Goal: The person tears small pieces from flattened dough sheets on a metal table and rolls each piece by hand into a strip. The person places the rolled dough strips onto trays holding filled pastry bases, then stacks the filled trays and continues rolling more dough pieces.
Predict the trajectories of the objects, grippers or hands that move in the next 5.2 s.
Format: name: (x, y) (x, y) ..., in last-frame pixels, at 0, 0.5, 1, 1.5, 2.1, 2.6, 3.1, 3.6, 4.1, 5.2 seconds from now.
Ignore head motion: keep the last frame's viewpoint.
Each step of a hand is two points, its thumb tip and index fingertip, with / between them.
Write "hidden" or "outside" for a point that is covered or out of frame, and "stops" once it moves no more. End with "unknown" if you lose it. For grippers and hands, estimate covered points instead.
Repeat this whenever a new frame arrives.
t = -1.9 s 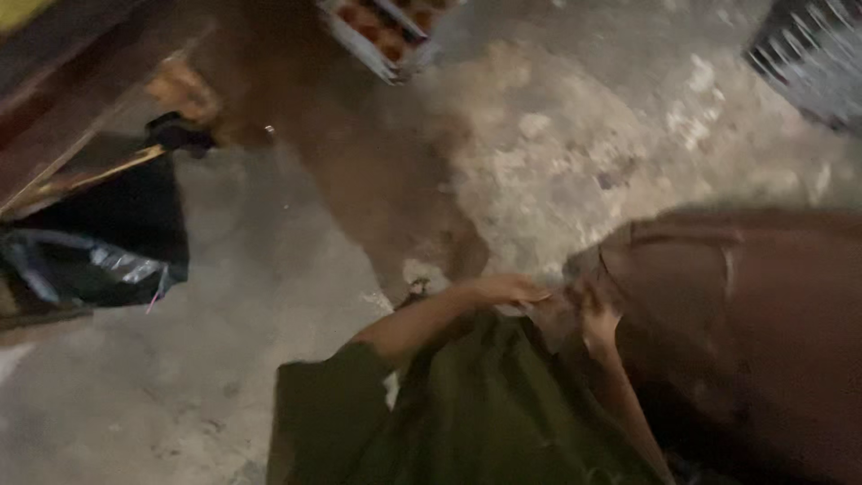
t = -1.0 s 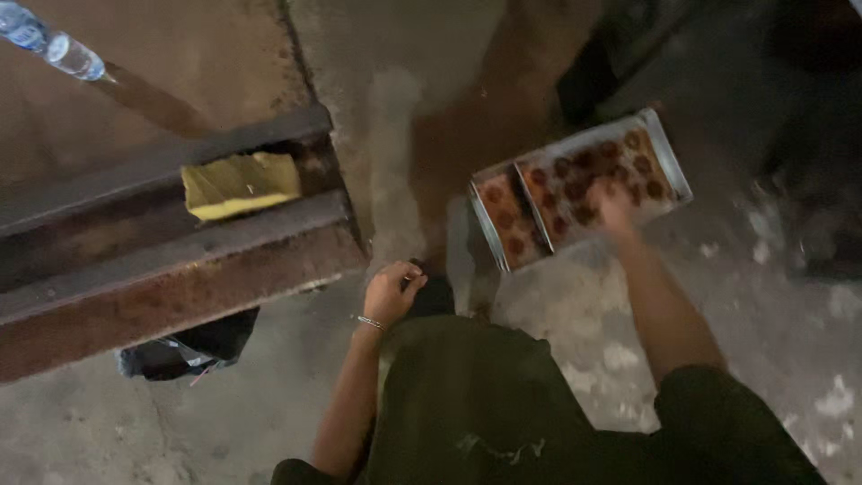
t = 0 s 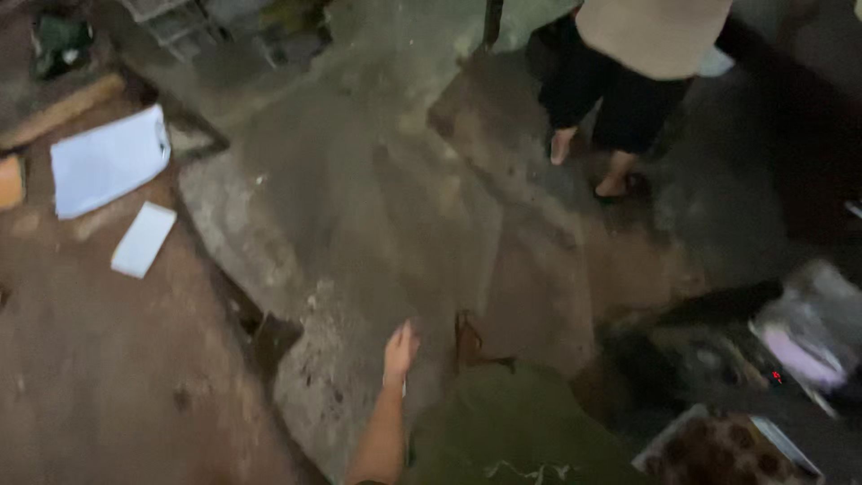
left hand: (412, 320)/(423, 325) (382, 240)/(384, 254) outside outside/(416, 10) outside outside outside outside outside outside
right hand: (590, 404)/(592, 410) (516, 126)/(514, 136) (517, 78)/(517, 90) outside outside outside outside outside outside outside

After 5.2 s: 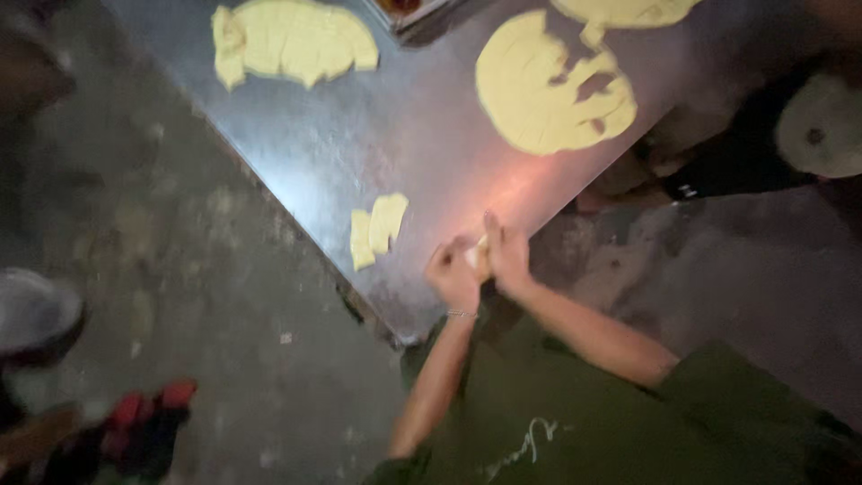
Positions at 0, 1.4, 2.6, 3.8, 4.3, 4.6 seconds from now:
yellow dough piece: (475, 255) (488, 212) (488, 205) (470, 150) stops
yellow dough piece: (391, 214) (391, 214) (391, 214) (480, 262) (476, 189) (473, 189)
left hand: (454, 236)/(462, 253) (513, 244)/(498, 217) (431, 299)/(427, 297) (420, 237)/(408, 220) (477, 194)/(472, 187) (452, 184)/(456, 188)
right hand: (488, 214)/(485, 249) (504, 208)/(495, 200) (499, 207)/(496, 195) (499, 259)/(497, 245) (488, 192)/(486, 178) (476, 196)/(470, 192)

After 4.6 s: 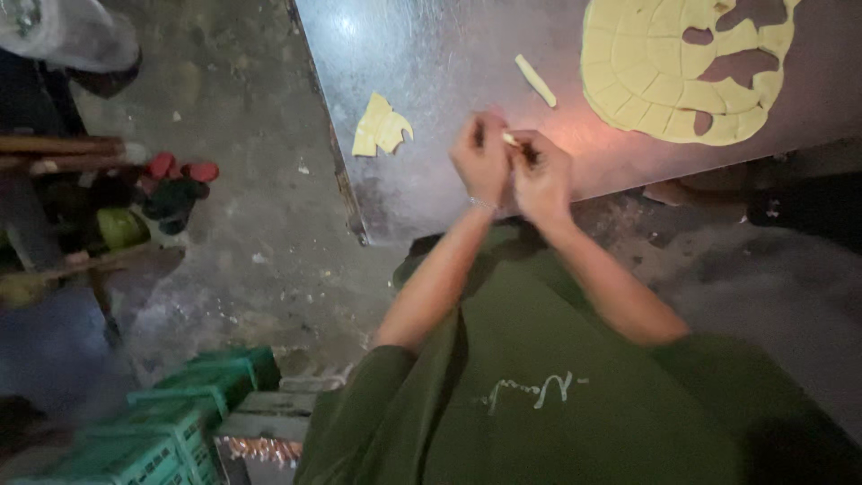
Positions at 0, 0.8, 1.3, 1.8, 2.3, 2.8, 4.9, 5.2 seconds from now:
yellow dough piece: (509, 137) (477, 202) (509, 147) (502, 149) (496, 151) (491, 152) hidden hidden
left hand: (496, 115)/(499, 122) (489, 179)/(474, 205) (474, 156)/(479, 143) (501, 175)/(496, 136) (452, 229)/(455, 213) (387, 211)/(389, 205) (368, 255)/(363, 251) (369, 207)/(358, 197)
right hand: (519, 140)/(515, 132) (532, 159)/(516, 190) (491, 206)/(499, 171) (503, 175)/(503, 138) (479, 156)/(489, 138) (488, 136)/(518, 115) unknown

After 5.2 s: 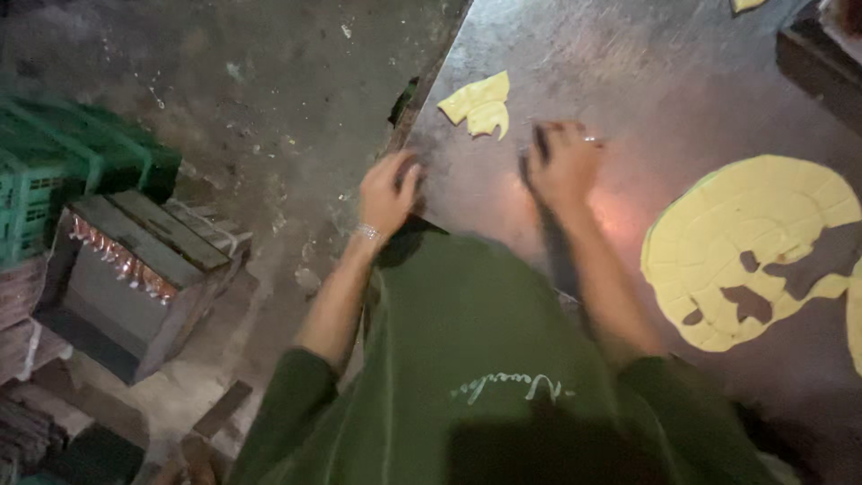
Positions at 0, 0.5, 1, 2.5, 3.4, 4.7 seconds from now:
yellow dough piece: (488, 119) (453, 215) (551, 204) (574, 206) (532, 219) (624, 188)
yellow dough piece: (488, 89) (488, 89) (488, 89) (488, 89) (488, 89) (537, 237)
left hand: (416, 166)/(413, 148) (516, 80)/(530, 70) (551, 189)/(548, 186) (543, 246)/(567, 212) (486, 233)/(487, 227) (522, 235)/(562, 201)
right hand: (536, 145)/(544, 124) (468, 207)/(469, 189) (546, 204)/(552, 199) (545, 245)/(564, 223) (554, 187)/(580, 181) (552, 229)/(567, 205)

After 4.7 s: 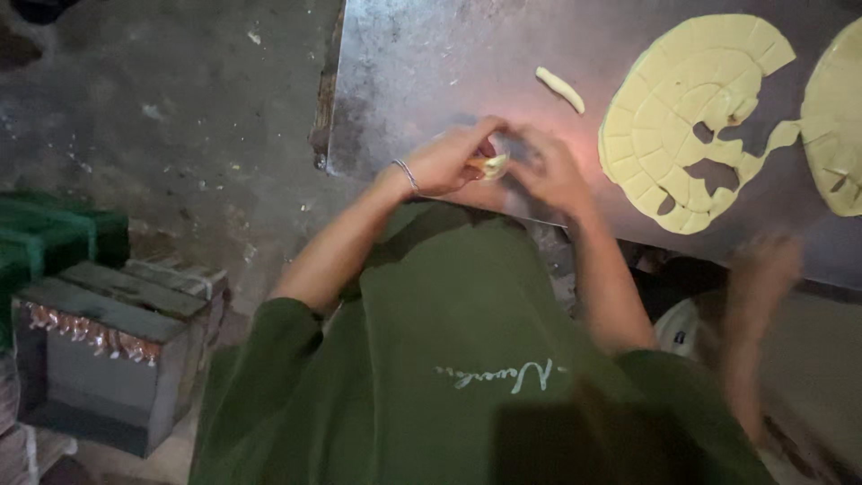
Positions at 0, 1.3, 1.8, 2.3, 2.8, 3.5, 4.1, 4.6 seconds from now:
yellow dough piece: (560, 89) (560, 89) (560, 89) (560, 89) (560, 89) (573, 92) (514, 130) (516, 155)
yellow dough piece: (494, 166) (469, 125) (613, 121) (499, 125) hidden hidden (508, 149) (516, 163)
left hand: (481, 172)/(510, 123) (471, 101)/(468, 102) (420, 82)/(449, 101) (490, 150)/(492, 112) (459, 196)/(466, 178) (542, 92)/(553, 78) (483, 124)/(500, 114) (477, 153)/(491, 138)
right hand: (510, 159)/(517, 129) (482, 142)/(471, 131) (519, 156)/(553, 135) (492, 140)/(503, 93) (486, 132)/(488, 114) (472, 115)/(489, 81) (526, 137)/(535, 126) (526, 165)/(526, 130)

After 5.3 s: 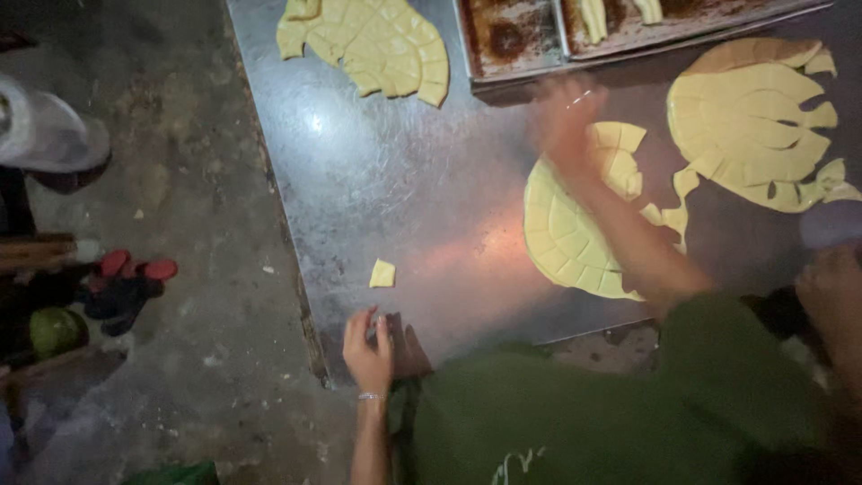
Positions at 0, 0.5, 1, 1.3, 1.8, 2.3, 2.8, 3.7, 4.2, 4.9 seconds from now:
yellow dough piece: (382, 273) (384, 283) (442, 296) (461, 290) (457, 292) (455, 327) (467, 282) (459, 302) (453, 302) (485, 298)
left hand: (382, 318)/(375, 306) (378, 292)/(372, 277) (437, 287)/(438, 277) (451, 272)/(449, 263) (435, 263)/(434, 273) (425, 287)/(435, 297) (467, 331)/(467, 296) (481, 334)/(476, 303) (360, 375)/(362, 368) (406, 352)/(408, 349)
right hand: (527, 114)/(537, 87) (399, 285)/(391, 265) (449, 294)/(454, 285) (458, 281)/(457, 269) (445, 287)/(433, 286) (473, 278)/(461, 307) (467, 332)/(470, 302) (484, 276)/(480, 264) (459, 272)/(475, 254) (491, 301)/(496, 291)

